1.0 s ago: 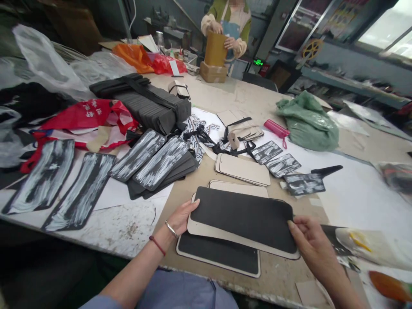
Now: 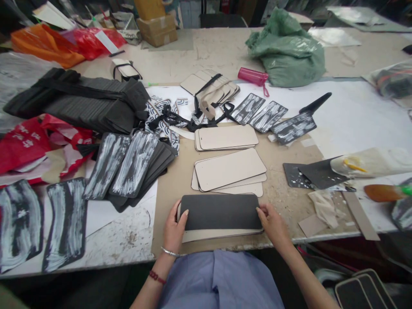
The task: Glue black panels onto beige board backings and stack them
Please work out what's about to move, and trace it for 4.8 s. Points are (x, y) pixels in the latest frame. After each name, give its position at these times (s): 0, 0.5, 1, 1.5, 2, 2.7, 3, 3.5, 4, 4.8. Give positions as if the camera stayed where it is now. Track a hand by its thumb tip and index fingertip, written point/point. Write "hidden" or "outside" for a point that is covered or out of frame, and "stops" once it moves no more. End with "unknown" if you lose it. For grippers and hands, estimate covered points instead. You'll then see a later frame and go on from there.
left hand: (186, 210)/(181, 200) (184, 208)/(184, 202) (180, 210)/(180, 212) (179, 210)/(180, 211) (180, 210)/(179, 213) (177, 214)/(178, 213) (179, 212)/(177, 213) (182, 207)/(179, 209) stops
right hand: (259, 210)/(259, 210) (257, 210)/(256, 205) (256, 207)/(258, 212) (255, 206)/(258, 212) (255, 205)/(258, 211) (261, 207)/(257, 205) (261, 206)/(258, 205) (254, 207)/(261, 214) (254, 206)/(261, 214) (251, 206)/(260, 213)

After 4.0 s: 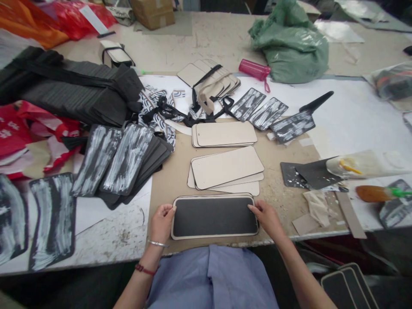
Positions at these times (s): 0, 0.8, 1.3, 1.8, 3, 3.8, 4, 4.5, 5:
left hand: (178, 206)/(174, 208) (177, 208)/(176, 208) (179, 207)/(177, 206) (179, 207)/(178, 205) (176, 208)/(175, 205) (179, 217)/(176, 208) stops

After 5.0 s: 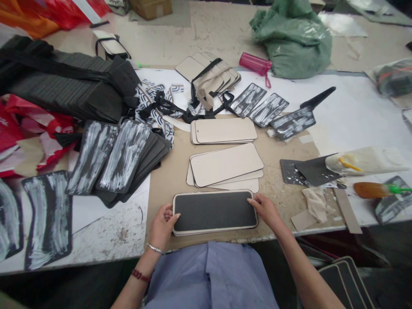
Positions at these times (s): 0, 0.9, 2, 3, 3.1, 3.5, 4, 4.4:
black panel with glued back: (124, 156) (124, 156) (120, 153) (166, 184) (176, 176) (227, 169) (228, 163) (228, 164)
left hand: (180, 213)/(173, 206) (175, 214)/(172, 206) (121, 194)/(124, 191) unknown
right hand: (249, 199)/(256, 205) (227, 197)/(228, 192) (197, 194)/(197, 191) (217, 160)/(215, 160) (228, 165)/(229, 172) (259, 162)/(260, 164) (256, 154)/(258, 158) (257, 153)/(260, 157)

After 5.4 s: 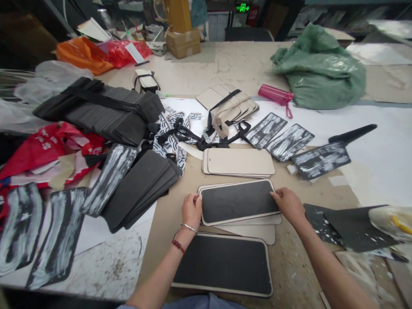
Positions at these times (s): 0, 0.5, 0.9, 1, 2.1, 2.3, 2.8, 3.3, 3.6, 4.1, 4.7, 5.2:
black panel with glued back: (239, 202) (239, 200) (242, 199) (243, 199) (236, 226) (229, 246) (224, 263) (219, 272) (219, 272) (219, 267) stops
beige backing board: (239, 203) (239, 202) (242, 201) (243, 202) (233, 237) (226, 258) (221, 274) (217, 281) (217, 280) (218, 274) (217, 272) (216, 270)
right hand: (273, 193)/(276, 196) (274, 191)/(278, 191) (277, 190)/(283, 193) (278, 190)/(284, 193) (292, 230)/(301, 230) (285, 248)/(294, 248) (280, 268)/(283, 257) (273, 278)/(272, 271) (271, 278)/(270, 273) (270, 271)/(270, 279) (266, 269)/(270, 278) (264, 269)/(271, 279)

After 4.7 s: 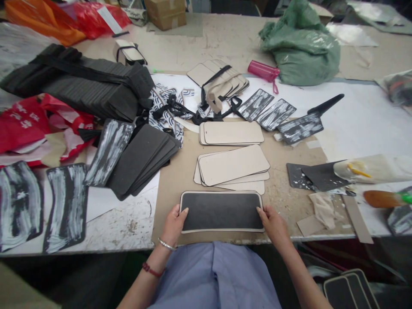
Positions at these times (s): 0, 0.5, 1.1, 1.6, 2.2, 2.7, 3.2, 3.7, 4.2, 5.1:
left hand: (190, 208)/(190, 206) (182, 208)/(180, 214) (185, 208)/(181, 214) (186, 209)/(182, 214) (188, 209)/(183, 212) (185, 207)/(181, 212) (185, 207)/(180, 213) (186, 206)/(180, 213) (185, 207)/(180, 213) (200, 176)/(194, 171)
right hand: (258, 209)/(261, 216) (256, 209)/(262, 216) (257, 208)/(263, 217) (258, 209)/(263, 216) (259, 207)/(263, 213) (257, 207)/(262, 212) (257, 207)/(262, 211) (257, 206)/(262, 211) (257, 206)/(263, 211) (266, 164)/(270, 161)

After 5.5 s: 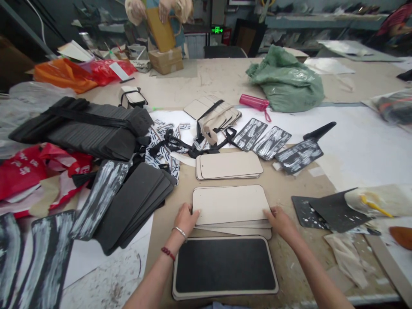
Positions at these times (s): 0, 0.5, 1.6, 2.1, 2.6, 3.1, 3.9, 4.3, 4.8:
black panel with glued back: (299, 155) (299, 155) (299, 155) (303, 154) (313, 188) (292, 214) (232, 202) (228, 196) (228, 196)
beige backing board: (230, 205) (233, 204) hidden (226, 198) stops
right hand: (267, 210)/(270, 214) (264, 210)/(266, 216) (284, 177)/(287, 178) (299, 169)/(297, 170) (394, 240)/(384, 231) unknown

